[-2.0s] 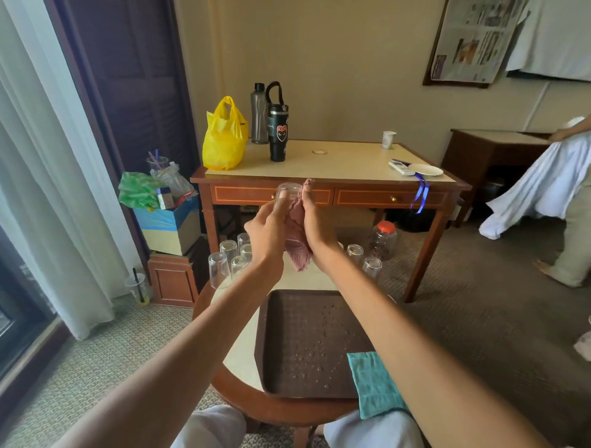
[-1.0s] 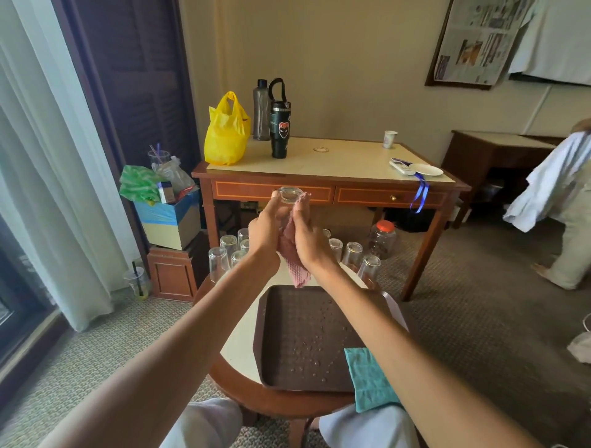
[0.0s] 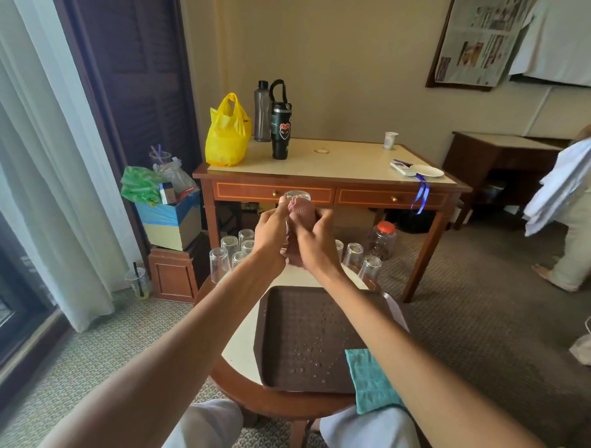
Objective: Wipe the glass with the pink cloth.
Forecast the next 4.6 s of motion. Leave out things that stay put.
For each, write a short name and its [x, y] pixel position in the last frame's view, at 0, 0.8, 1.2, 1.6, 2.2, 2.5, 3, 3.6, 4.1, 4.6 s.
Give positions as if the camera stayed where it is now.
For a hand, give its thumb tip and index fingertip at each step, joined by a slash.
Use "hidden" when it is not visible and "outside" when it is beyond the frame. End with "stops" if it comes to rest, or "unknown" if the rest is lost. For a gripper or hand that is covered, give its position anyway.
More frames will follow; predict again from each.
pink cloth: [300, 220] [302, 212] [312, 228] [305, 214] [325, 210] [338, 231] [314, 232] [314, 250] [327, 262] [305, 229]
clear drinking glass: [295, 218] [296, 215] [306, 214] [303, 212] [320, 226] [322, 245] [299, 236] [299, 238] [301, 245] [289, 248]
left hand: [285, 197]/[295, 210] [279, 204]/[293, 211] [296, 192]/[313, 203] [284, 195]/[294, 206] [307, 217]/[326, 232] [325, 232]/[322, 225] [289, 216]/[295, 239] [287, 214]/[292, 230] [304, 222]/[293, 228] [278, 233]/[287, 252]
right hand: [291, 211]/[306, 213] [293, 206]/[303, 209] [317, 182]/[292, 204] [298, 208]/[306, 212] [343, 179]/[324, 199] [359, 201]/[339, 217] [324, 206]/[304, 226] [316, 209]/[306, 242] [312, 233]/[302, 257] [299, 221]/[304, 236]

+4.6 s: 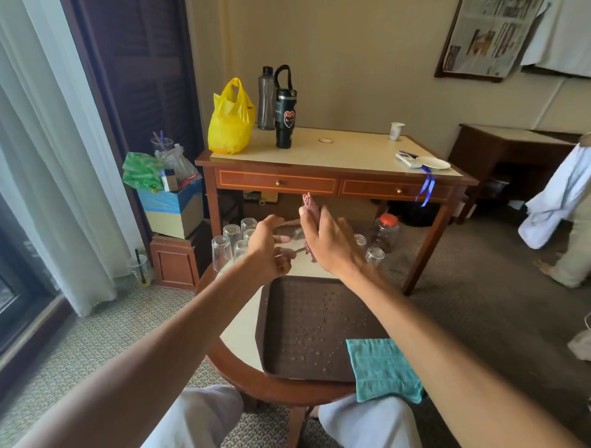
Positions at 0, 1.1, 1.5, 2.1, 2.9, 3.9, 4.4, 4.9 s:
pink cloth: [310, 217] [325, 260] [314, 242] [315, 265] [302, 282] [287, 305] [285, 301] [282, 294]
clear drinking glass: [294, 236] [305, 230] [299, 230] [305, 230] [239, 277] [232, 316] stops
left hand: [283, 221]/[291, 240] [315, 210]/[300, 215] [287, 205]/[292, 220] [313, 219]/[301, 212] [255, 265]/[239, 245] [270, 280]/[267, 285] [271, 280]/[271, 281] [268, 293]/[270, 276]
right hand: [304, 208]/[309, 224] [314, 223]/[296, 248] [326, 209]/[307, 223] [321, 218]/[304, 236] [311, 262]/[309, 266] [298, 283]/[296, 289] [308, 301]/[311, 301] [283, 301]/[289, 273]

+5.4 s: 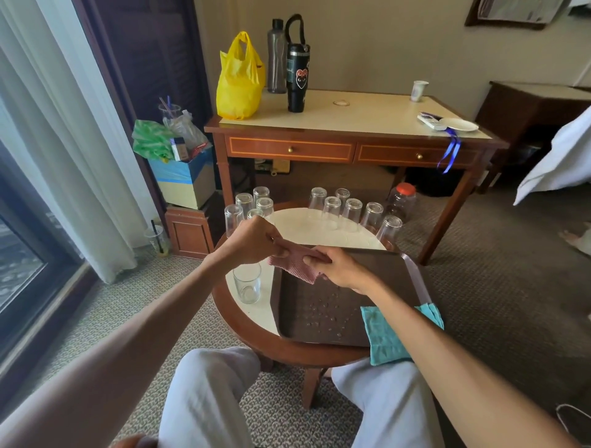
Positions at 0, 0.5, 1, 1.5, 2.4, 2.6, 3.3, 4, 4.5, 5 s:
pink cloth: [299, 260] [295, 264] [299, 264] [303, 266] [323, 251] [334, 230] [331, 254] [318, 250] [301, 243] [303, 233]
clear drinking glass: [248, 283] [248, 283] [248, 283] [248, 278] [262, 245] [279, 226] [303, 238] [304, 241] [294, 243] [302, 221]
left hand: [284, 249]/[285, 239] [284, 239]/[281, 242] [287, 237]/[286, 232] [261, 289]/[244, 249] [270, 244]/[266, 234] [283, 231]/[277, 219] [305, 258]/[310, 229] [292, 220]/[304, 226] [292, 220]/[295, 236] [285, 187]/[290, 202]
right hand: [304, 260]/[304, 262] [297, 264]/[295, 267] [288, 254]/[281, 257] [298, 257]/[294, 261] [321, 230]/[307, 235] [332, 206]/[317, 214] [318, 248]/[315, 250] [313, 239]/[318, 250] [306, 226]/[317, 235] [307, 226]/[297, 240]

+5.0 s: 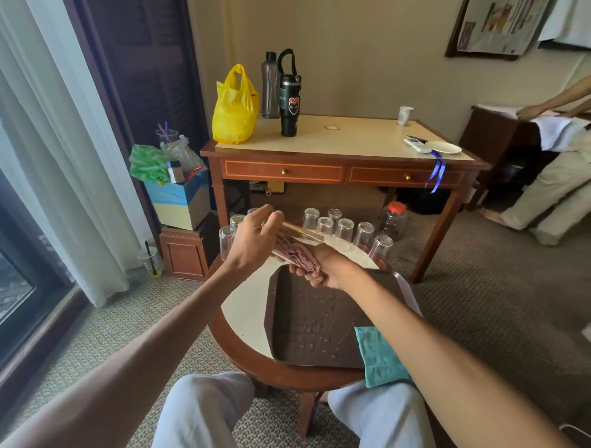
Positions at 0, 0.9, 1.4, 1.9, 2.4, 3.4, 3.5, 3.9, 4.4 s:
pink cloth: [295, 254] [291, 253] [293, 259] [287, 245] [303, 258] [298, 256] [297, 250] [295, 255] [288, 247]
left hand: [278, 210]/[282, 224] [280, 217]/[285, 226] [282, 218]/[287, 230] [281, 214]/[290, 230] [293, 212]/[293, 225] [292, 221]/[298, 233] [293, 225]/[297, 237] [283, 210]/[285, 222] [283, 223]/[293, 236]
right hand: [300, 247]/[289, 261] [296, 239]/[290, 252] [292, 244]/[295, 256] [294, 232]/[308, 240] [296, 237]/[290, 265] [311, 244]/[313, 260] [301, 237]/[317, 251] [294, 239]/[291, 257] [296, 236]/[313, 243]

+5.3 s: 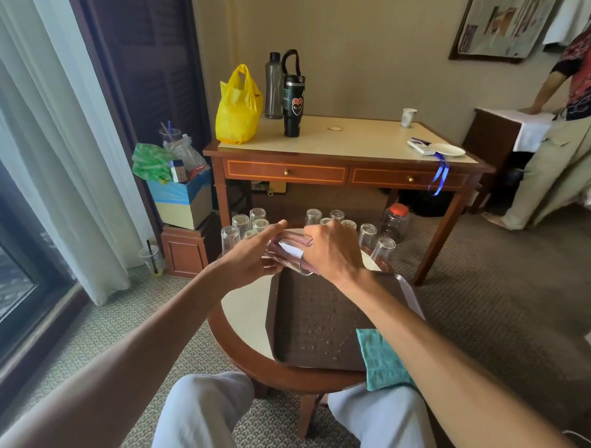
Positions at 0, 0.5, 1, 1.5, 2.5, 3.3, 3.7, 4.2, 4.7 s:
pink cloth: [290, 249] [290, 258] [298, 280] [304, 268] [279, 255] [335, 221] [347, 207] [343, 208] [353, 209]
clear drinking glass: [288, 250] [287, 240] [255, 224] [230, 255] [225, 257] stops
left hand: [285, 223]/[290, 239] [280, 217]/[282, 211] [245, 200]/[250, 209] [236, 241]/[222, 233] [238, 257]/[223, 240] [293, 226]/[291, 216] [313, 223]/[316, 201] [310, 223]/[311, 207] [322, 216]/[314, 193]
right hand: [297, 240]/[306, 240] [285, 236]/[279, 263] [292, 267]/[287, 268] [304, 254]/[302, 256] [276, 238]/[273, 245] [339, 205]/[330, 215] [356, 196]/[349, 204] [351, 196]/[346, 203] [363, 190]/[357, 203]

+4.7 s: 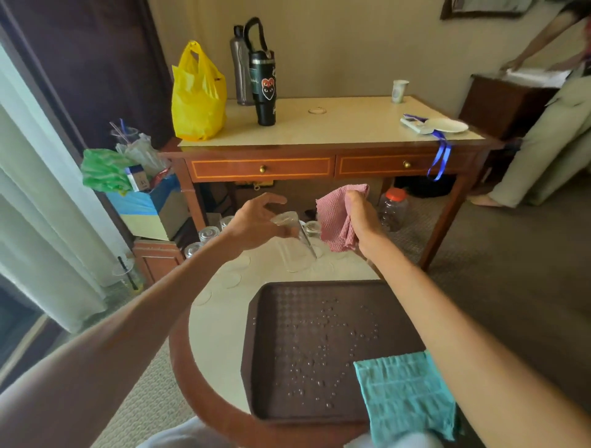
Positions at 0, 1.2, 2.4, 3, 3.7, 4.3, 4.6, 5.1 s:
pink cloth: [338, 218] [319, 264] [316, 253] [324, 246] [295, 259] [296, 306] [306, 249] [286, 273]
clear drinking glass: [294, 240] [308, 251] [306, 243] [308, 239] [290, 235] [291, 250] [296, 271] [283, 254]
left hand: [297, 231]/[286, 200] [325, 217]/[304, 205] [296, 214]/[299, 213] [313, 205]/[325, 235] [275, 198]/[279, 213] [281, 213]/[292, 229] [275, 235]/[299, 241] [259, 223]/[273, 234]
right hand: [349, 193]/[343, 209] [363, 207]/[306, 230] [330, 218]/[303, 222] [334, 195]/[305, 198] [285, 224]/[277, 220] [308, 237]/[271, 258] [309, 226]/[304, 212] [276, 255]/[282, 240]

